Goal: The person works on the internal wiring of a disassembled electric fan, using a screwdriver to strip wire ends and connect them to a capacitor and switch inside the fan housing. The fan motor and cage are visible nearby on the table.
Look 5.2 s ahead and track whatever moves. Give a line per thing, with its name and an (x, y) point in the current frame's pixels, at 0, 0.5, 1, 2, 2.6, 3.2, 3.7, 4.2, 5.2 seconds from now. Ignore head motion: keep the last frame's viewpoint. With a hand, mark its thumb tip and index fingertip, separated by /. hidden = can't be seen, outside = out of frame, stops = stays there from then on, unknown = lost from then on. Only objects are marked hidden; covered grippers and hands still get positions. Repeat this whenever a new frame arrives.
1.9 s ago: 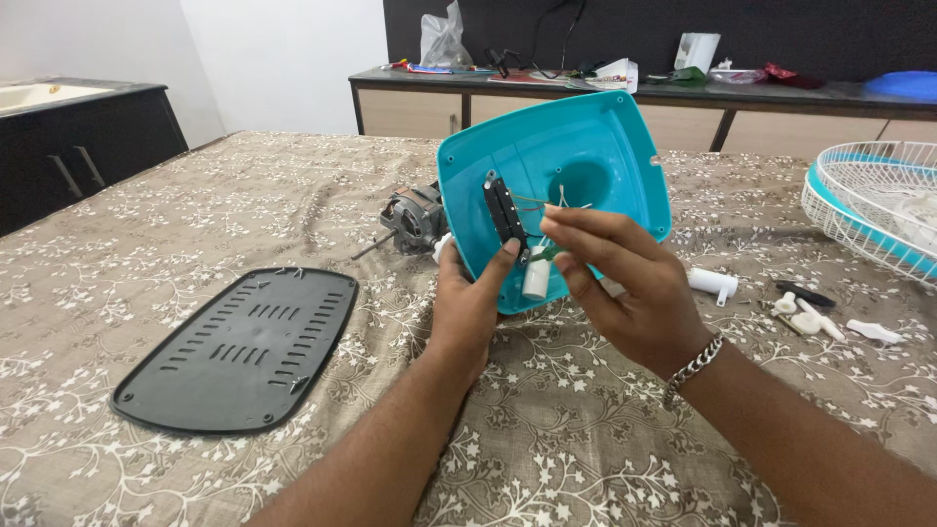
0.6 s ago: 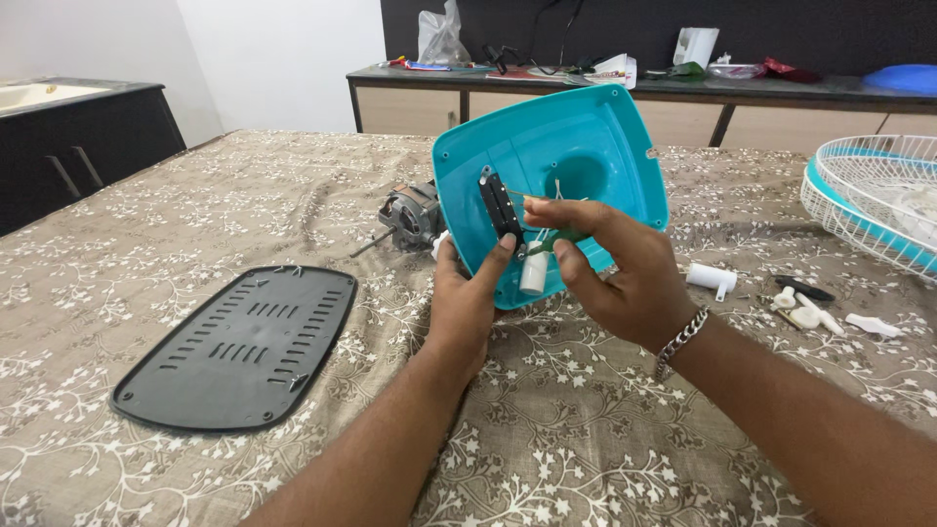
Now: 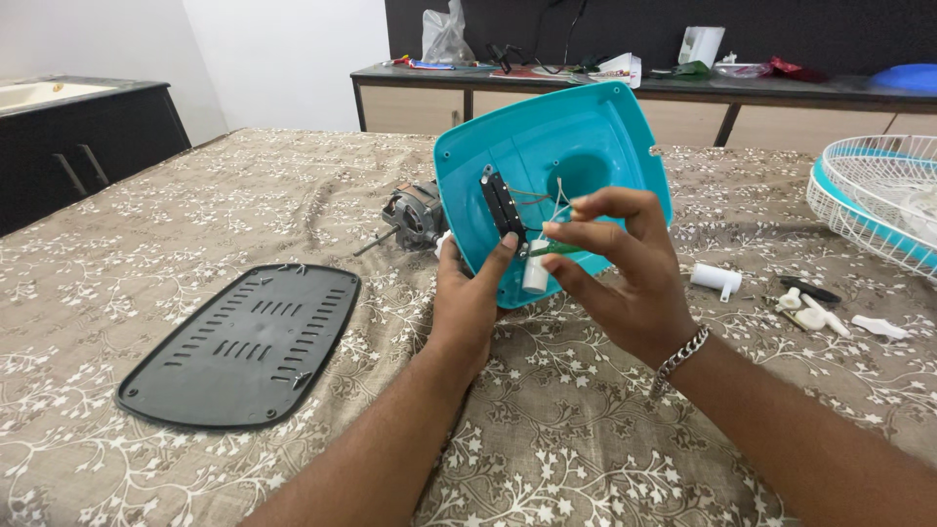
teal plastic fan base housing: (553, 184) (552, 186) (556, 197) (582, 227) (580, 225) (579, 224) (580, 225) (570, 229) (674, 247)
green-handled screwdriver: (553, 249) (538, 260) (630, 257) (566, 276) (564, 275) (565, 279) hidden hidden (559, 262)
left hand: (508, 238)/(486, 222) (508, 240)/(487, 224) (502, 236)/(488, 234) (524, 246)/(502, 241) (521, 245)/(496, 246) (519, 246)/(496, 247) (519, 248)/(495, 248) (509, 241)/(482, 246) (487, 228)/(499, 217)
right hand: (550, 266)/(557, 229) (552, 265)/(546, 239) (633, 192)/(609, 196) (536, 284)/(553, 283) (532, 280)/(550, 282) (527, 289)/(551, 289) (530, 289)/(550, 287) (537, 289)/(549, 278) (507, 226)/(495, 248)

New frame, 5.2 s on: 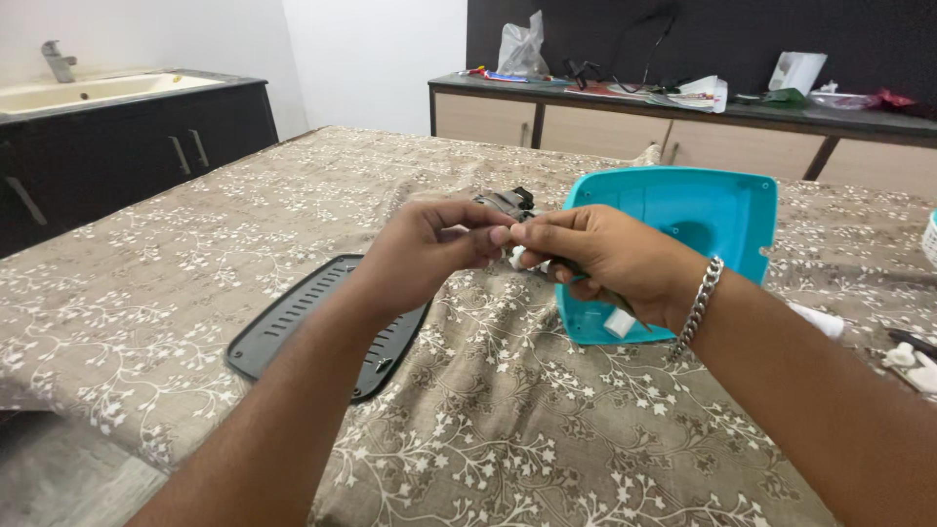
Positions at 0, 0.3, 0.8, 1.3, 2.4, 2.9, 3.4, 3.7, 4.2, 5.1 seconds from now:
teal plastic fan base housing: (669, 249) (669, 249) (669, 249) (669, 249) (574, 240) (559, 238) stops
green-handled screwdriver: (574, 269) (556, 270) (607, 271) (646, 272) (594, 279) (628, 294) (703, 276) (678, 308) hidden hidden
white cylindrical capacitor with wire leads: (621, 321) (621, 321) (621, 321) (621, 321) (551, 304) (598, 334) (606, 341) (608, 340) (624, 335) (643, 324)
small metal screw: (511, 231) (459, 298) (411, 359) (341, 364) stops
left hand: (506, 235)/(517, 225) (448, 319)/(443, 311) (411, 358)/(407, 344) (437, 292)/(431, 266) (486, 291)/(470, 248) (576, 283)/(547, 276) (595, 301)/(575, 311) (606, 300)/(572, 310) (590, 285)/(575, 291) (568, 272)/(562, 246)
right hand: (524, 234)/(511, 255) (508, 282)/(502, 288) (536, 303)/(527, 316) (603, 273)/(600, 296) (544, 282)/(603, 260) (575, 310)/(600, 303) (690, 289)/(681, 269) (680, 319)/(680, 285) (587, 282)/(575, 299) (620, 259)/(605, 282)

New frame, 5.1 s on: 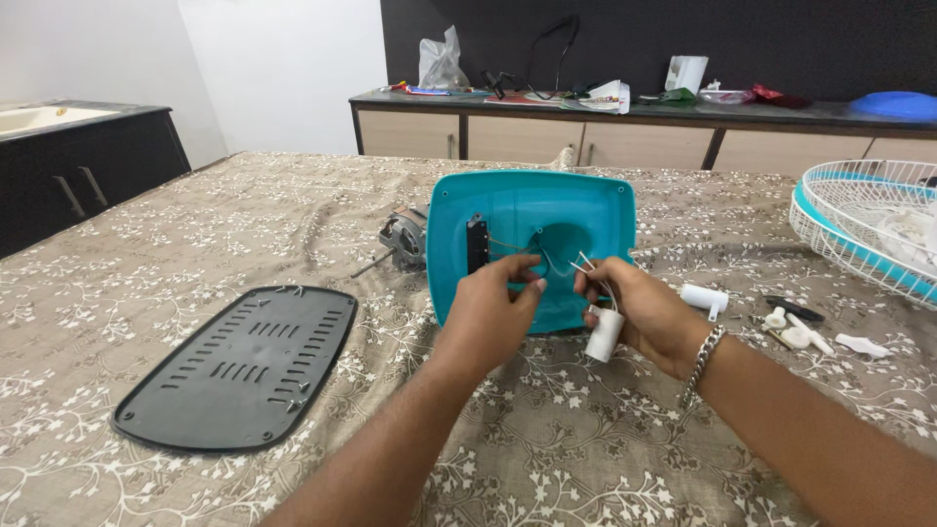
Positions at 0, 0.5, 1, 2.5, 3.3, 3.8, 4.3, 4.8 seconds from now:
white cylindrical capacitor with wire leads: (605, 335) (598, 332) (582, 347) (584, 348) (587, 345) stops
left hand: (542, 284)/(535, 257) (547, 273)/(546, 264) (535, 275)/(531, 269) (523, 281)/(517, 281) (527, 274)/(523, 269) (535, 275)/(532, 274) (548, 279)/(541, 267) (543, 274)/(536, 259)
right hand: (593, 269)/(579, 291) (567, 279)/(561, 281) (548, 279)/(531, 269) (540, 286)/(528, 288) (547, 280)/(546, 275) (550, 277)/(548, 276) (561, 275)/(551, 277) (564, 275)/(550, 275)

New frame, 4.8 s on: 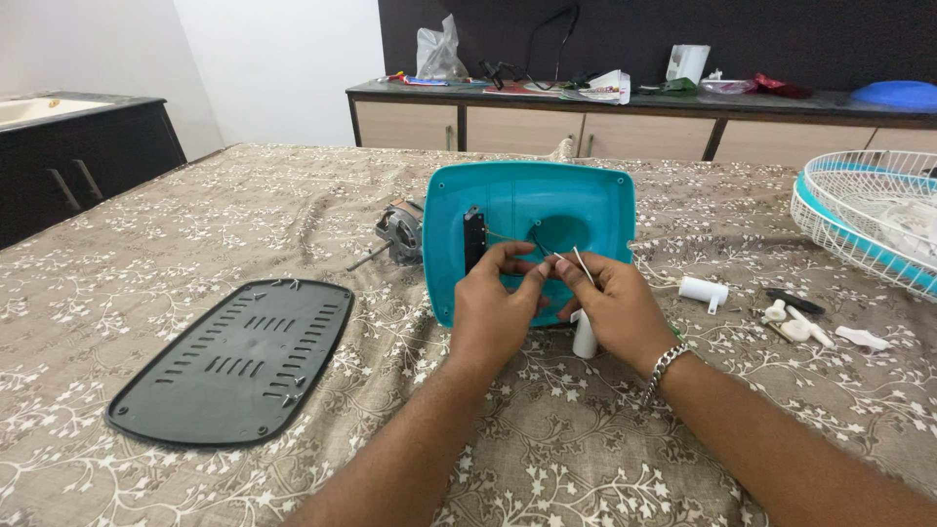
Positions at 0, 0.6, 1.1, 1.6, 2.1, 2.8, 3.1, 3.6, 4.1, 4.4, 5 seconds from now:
white cylindrical capacitor with wire leads: (586, 335) (607, 349) (611, 342) (624, 340) (611, 341) (637, 351) (649, 356) (669, 364) (667, 374) hidden hidden
left hand: (541, 267)/(533, 252) (511, 254)/(507, 254) (544, 268)/(567, 237) (537, 254)/(535, 245) (541, 253)/(537, 249) (557, 277)/(557, 241) (588, 303)/(599, 278) (581, 300)/(585, 292) (570, 301)/(568, 297) (580, 310)/(585, 294) (569, 310)/(565, 307)
right hand: (562, 268)/(548, 268) (584, 253)/(572, 272) (569, 262)/(556, 277) (577, 264)/(574, 278) (571, 260)/(556, 268) (580, 265)/(575, 260) (604, 295)/(598, 304) (605, 301)/(592, 313) (604, 304)/(596, 315) (604, 308)/(594, 314) (598, 315)/(592, 309)

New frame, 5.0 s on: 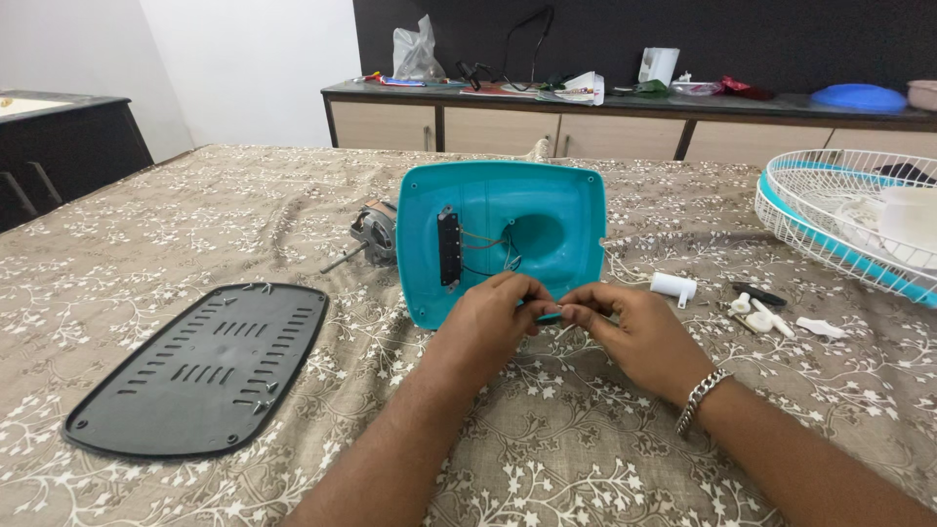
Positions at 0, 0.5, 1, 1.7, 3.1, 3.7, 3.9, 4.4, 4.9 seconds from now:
green-handled screwdriver: hidden hidden hidden hidden (636, 313) (647, 276) (660, 303) (697, 270) (620, 286)
white cylindrical capacitor with wire leads: hidden hidden hidden hidden (655, 344) (655, 344) (657, 346) (647, 271) (566, 331)
left hand: (543, 309)/(539, 306) (527, 290)/(533, 286) (554, 314)/(547, 317) (505, 264)/(496, 272) (451, 249)/(434, 247) (593, 360)/(589, 338) (588, 349)/(581, 343) (615, 307)/(599, 294) (555, 269)/(561, 262)
right hand: (571, 313)/(566, 308) (579, 302)/(576, 298) (571, 318)/(571, 310) (583, 312)/(582, 322) (637, 297)/(655, 298) (647, 285)/(648, 305) (639, 334)/(666, 336) (665, 256)/(656, 268) (579, 295)/(578, 306)

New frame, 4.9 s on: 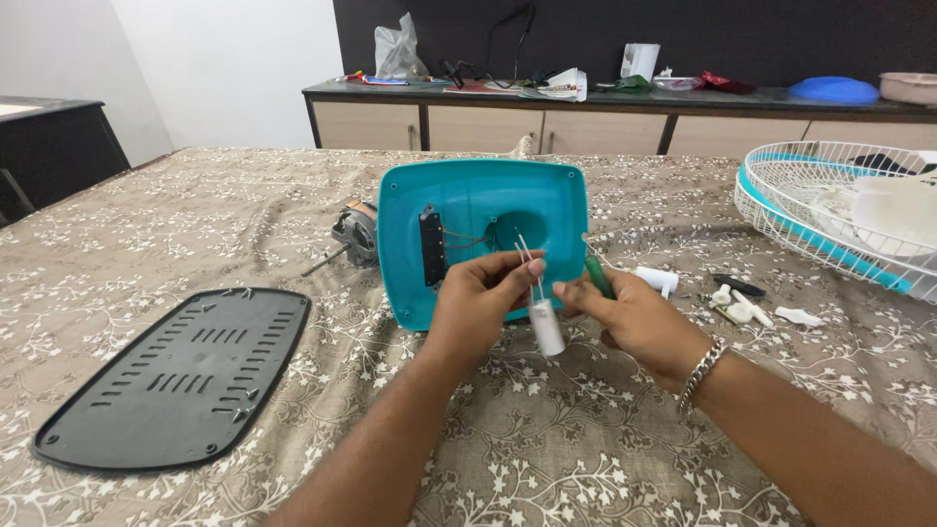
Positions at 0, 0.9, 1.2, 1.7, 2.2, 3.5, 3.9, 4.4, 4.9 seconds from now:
green-handled screwdriver: (602, 281) (585, 277) (591, 276) (593, 277) (632, 258) (595, 297) (591, 298) (590, 291) (573, 274)
white cylindrical capacitor with wire leads: (548, 328) (501, 354) (510, 354) (519, 360) (512, 373) (504, 370) stops
left hand: (537, 266)/(544, 258) (529, 293)/(512, 281) (522, 304)/(495, 286) (560, 309)/(554, 273) (530, 285)/(535, 287) (522, 279)/(529, 276) stops
right hand: (562, 291)/(562, 302) (547, 282)/(541, 277) (548, 281)/(577, 288) (547, 278)/(578, 287) (644, 223)/(610, 255) (565, 281)/(573, 284) (562, 281)/(569, 285) (563, 272)/(569, 275) (565, 267)/(566, 253)

